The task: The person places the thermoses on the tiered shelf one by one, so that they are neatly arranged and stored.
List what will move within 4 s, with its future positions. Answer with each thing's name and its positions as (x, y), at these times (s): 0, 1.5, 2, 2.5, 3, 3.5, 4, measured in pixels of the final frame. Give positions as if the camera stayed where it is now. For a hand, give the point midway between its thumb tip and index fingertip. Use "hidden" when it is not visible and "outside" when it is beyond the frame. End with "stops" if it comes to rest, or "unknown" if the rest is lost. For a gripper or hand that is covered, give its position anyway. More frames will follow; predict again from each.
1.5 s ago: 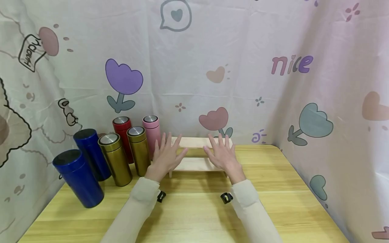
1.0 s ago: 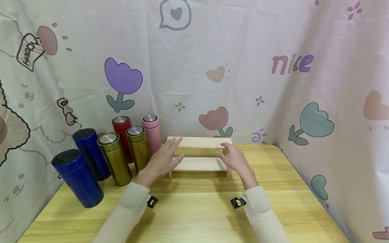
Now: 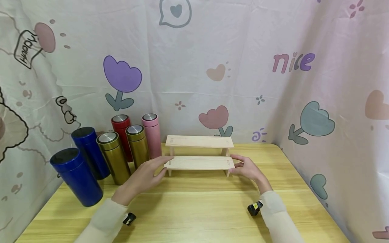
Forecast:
left hand: (166, 165) (136, 163) (133, 165) (126, 162) (128, 162) (129, 156) (131, 159)

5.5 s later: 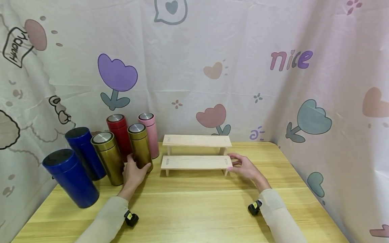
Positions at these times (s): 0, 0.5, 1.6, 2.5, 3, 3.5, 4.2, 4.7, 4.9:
gold thermos: (140, 148) (143, 149) (143, 142) (151, 139) (162, 136) (178, 131) (199, 124) (214, 121) (219, 121)
left hand: (135, 159) (137, 161) (142, 154) (149, 151) (160, 148) (175, 143) (196, 136) (208, 132) (212, 132)

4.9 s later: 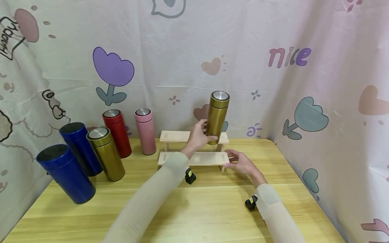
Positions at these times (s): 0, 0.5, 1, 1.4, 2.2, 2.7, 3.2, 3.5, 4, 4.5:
gold thermos: (217, 117) (223, 117) (226, 115) stops
left hand: (210, 129) (215, 128) (219, 127) (218, 126) (217, 127) (208, 128) (188, 146) (174, 154) (154, 166) (129, 174)

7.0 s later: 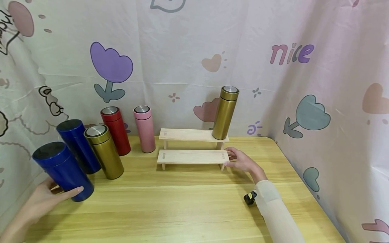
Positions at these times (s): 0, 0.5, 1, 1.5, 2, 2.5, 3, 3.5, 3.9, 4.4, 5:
blue thermos: (63, 171) (62, 172) (67, 171) (83, 166) (100, 162) (114, 161) (125, 159) (130, 160) (131, 160) (135, 160) (142, 158)
left hand: (65, 181) (65, 183) (68, 181) (85, 176) (101, 173) (115, 173) (124, 170) (130, 171) (130, 171) (134, 171) (140, 166)

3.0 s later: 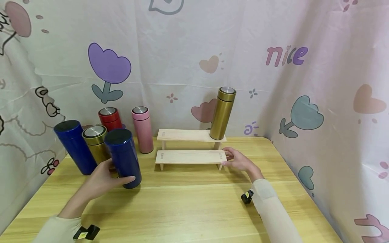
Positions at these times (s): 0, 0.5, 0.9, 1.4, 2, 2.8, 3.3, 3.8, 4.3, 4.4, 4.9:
blue thermos: (125, 159) (129, 160) (131, 160) (134, 160) (141, 158) (148, 144) (157, 134) (164, 130) (167, 124) stops
left hand: (123, 170) (128, 172) (129, 172) (132, 171) (139, 166) (147, 155) (156, 144) (164, 139) (167, 133) stops

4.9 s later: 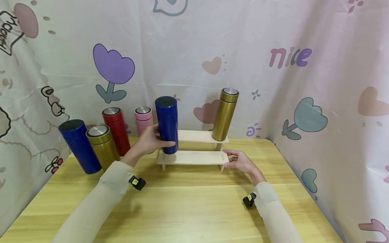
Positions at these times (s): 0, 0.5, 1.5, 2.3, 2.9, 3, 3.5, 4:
blue thermos: (168, 125) (168, 125) (171, 122) (177, 120) (185, 116) (186, 115) (191, 114) (195, 112)
left hand: (167, 133) (166, 132) (168, 129) (174, 127) (182, 123) (183, 122) (188, 120) (191, 119)

